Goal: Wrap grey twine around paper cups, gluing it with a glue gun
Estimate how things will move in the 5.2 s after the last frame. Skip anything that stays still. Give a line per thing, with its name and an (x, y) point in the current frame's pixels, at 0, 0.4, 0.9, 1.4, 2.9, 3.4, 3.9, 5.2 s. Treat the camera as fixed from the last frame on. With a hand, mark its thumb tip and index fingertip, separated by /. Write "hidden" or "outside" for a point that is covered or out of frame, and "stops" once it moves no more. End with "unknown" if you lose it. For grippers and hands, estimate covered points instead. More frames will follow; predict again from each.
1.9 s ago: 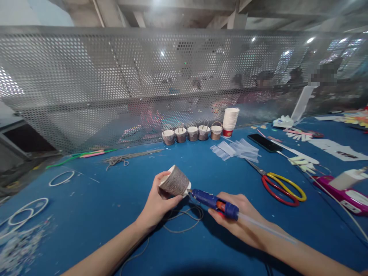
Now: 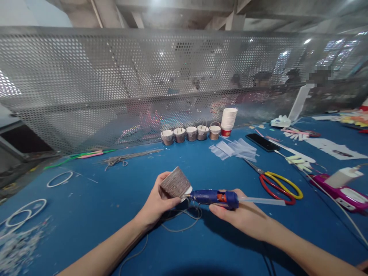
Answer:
twine-wrapped paper cup: (177, 184) (175, 184) (175, 183) (179, 188) (170, 181) (153, 166) (170, 168) (181, 195)
blue hot glue gun: (216, 199) (220, 187) (216, 177) (217, 180) stops
length of grey twine: (182, 217) (182, 217) (182, 217) (182, 217) (182, 217) (182, 217) (182, 217) (180, 229)
left hand: (181, 199)/(172, 176) (180, 199)/(171, 175) (181, 195)/(171, 176) (185, 199)/(176, 183) (170, 192)/(170, 170) (158, 169)/(155, 162) (177, 179)/(169, 162) (188, 211)/(182, 192)
right hand: (210, 207)/(224, 218) (214, 194)/(230, 209) (211, 179)/(214, 184) (219, 207)/(218, 210) (256, 181)/(255, 194) unknown

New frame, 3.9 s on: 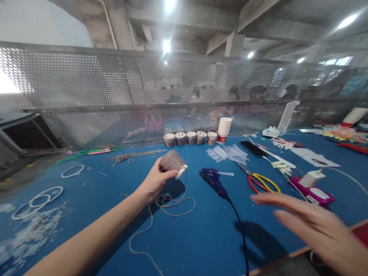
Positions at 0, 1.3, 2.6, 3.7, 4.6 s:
twine-wrapped paper cup: (174, 163) (181, 185) (180, 186) (182, 186) (184, 191)
length of grey twine: (169, 203) (179, 213) (181, 212) (181, 212) (158, 202)
left hand: (179, 171)/(172, 159) (186, 197)/(182, 184) (180, 194)/(173, 177) (185, 192)/(176, 175) (191, 192)/(183, 190)
right hand: (267, 215)/(259, 204) (195, 188)/(195, 194) (193, 193)/(194, 197) (196, 197)/(196, 203) (194, 197)/(194, 205)

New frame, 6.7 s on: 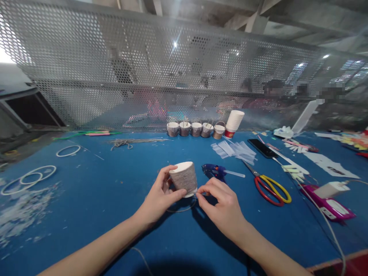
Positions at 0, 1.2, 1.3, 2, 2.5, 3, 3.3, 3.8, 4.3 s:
twine-wrapped paper cup: (184, 179) (185, 181) (185, 181) (174, 170) (175, 171) (177, 166) (185, 166) (181, 167) (179, 167)
blue hot glue gun: (214, 171) (214, 171) (214, 171) (214, 171) (218, 175) (219, 176) (223, 187) (219, 193) (217, 194)
length of grey twine: (182, 209) (181, 209) (181, 209) (180, 218) (179, 226) stops
left hand: (186, 190)/(176, 170) (186, 191)/(177, 167) (186, 191)/(177, 166) (179, 182)/(167, 163) (179, 180)/(168, 162) (184, 176)/(170, 159) (192, 178)/(176, 159) (188, 178)/(172, 160) (186, 179)/(169, 160)

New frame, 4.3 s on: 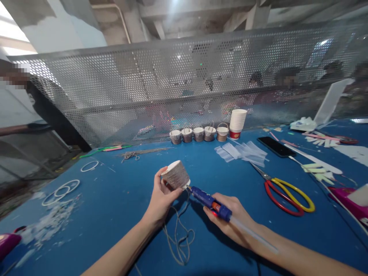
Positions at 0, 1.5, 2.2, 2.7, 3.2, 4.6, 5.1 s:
blue hot glue gun: (211, 203) (210, 210) (209, 211) (214, 205) (213, 206) (215, 200) (214, 185)
left hand: (182, 187)/(167, 169) (181, 190)/(167, 169) (180, 190)/(167, 168) (178, 191)/(166, 166) (178, 192)/(166, 165) (171, 197)/(170, 166) (172, 191)/(165, 164)
right hand: (207, 207)/(212, 215) (206, 214)/(213, 223) (206, 216)/(212, 224) (207, 210)/(222, 220) (207, 211)/(222, 220) (208, 210)/(225, 219) (212, 188)/(215, 192)

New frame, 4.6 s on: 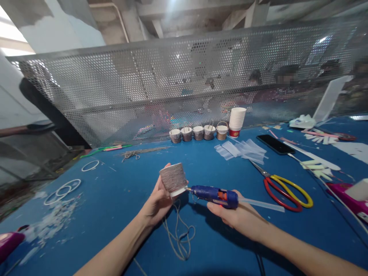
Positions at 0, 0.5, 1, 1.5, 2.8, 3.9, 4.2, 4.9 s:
twine-wrapped paper cup: (174, 179) (172, 175) (176, 179) (185, 189) (195, 201) (194, 206) stops
blue hot glue gun: (215, 196) (214, 182) (220, 184) stops
length of grey twine: (180, 233) (180, 233) (180, 233) (180, 246) (187, 248) (187, 246) (186, 245) (189, 244)
left hand: (171, 195)/(171, 165) (172, 189)/(165, 162) (180, 192)/(166, 165) (193, 209)/(175, 177) (201, 222)/(184, 198) (197, 221)/(190, 190) (201, 218)/(191, 190) (194, 216)/(192, 185)
right hand: (208, 207)/(225, 215) (212, 185)/(215, 189) (234, 206)/(242, 208) (191, 221)/(195, 211) (211, 219)/(212, 226) (211, 225)/(212, 235) (210, 225)/(212, 236) (210, 224)/(210, 238)

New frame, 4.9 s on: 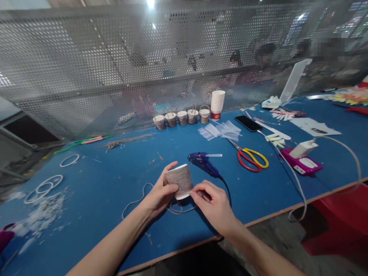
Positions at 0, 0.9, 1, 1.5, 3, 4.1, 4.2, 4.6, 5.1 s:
twine-wrapped paper cup: (179, 181) (181, 180) (181, 179) (181, 178) (175, 171) stops
blue hot glue gun: (201, 161) (201, 161) (201, 161) (201, 161) (226, 194) (212, 204) (211, 205) stops
left hand: (179, 187)/(177, 164) (181, 187)/(177, 164) (182, 190)/(177, 164) (184, 191)/(175, 160) (182, 187)/(168, 158) (182, 187)/(167, 158) (182, 187)/(167, 157) stops
right hand: (193, 190)/(193, 200) (194, 192)/(193, 199) (193, 193)/(193, 199) (195, 194)/(193, 200) (216, 197)/(220, 204) (204, 207)/(212, 218) (204, 209)/(211, 218) (204, 209)/(211, 218) (205, 210)/(218, 222)

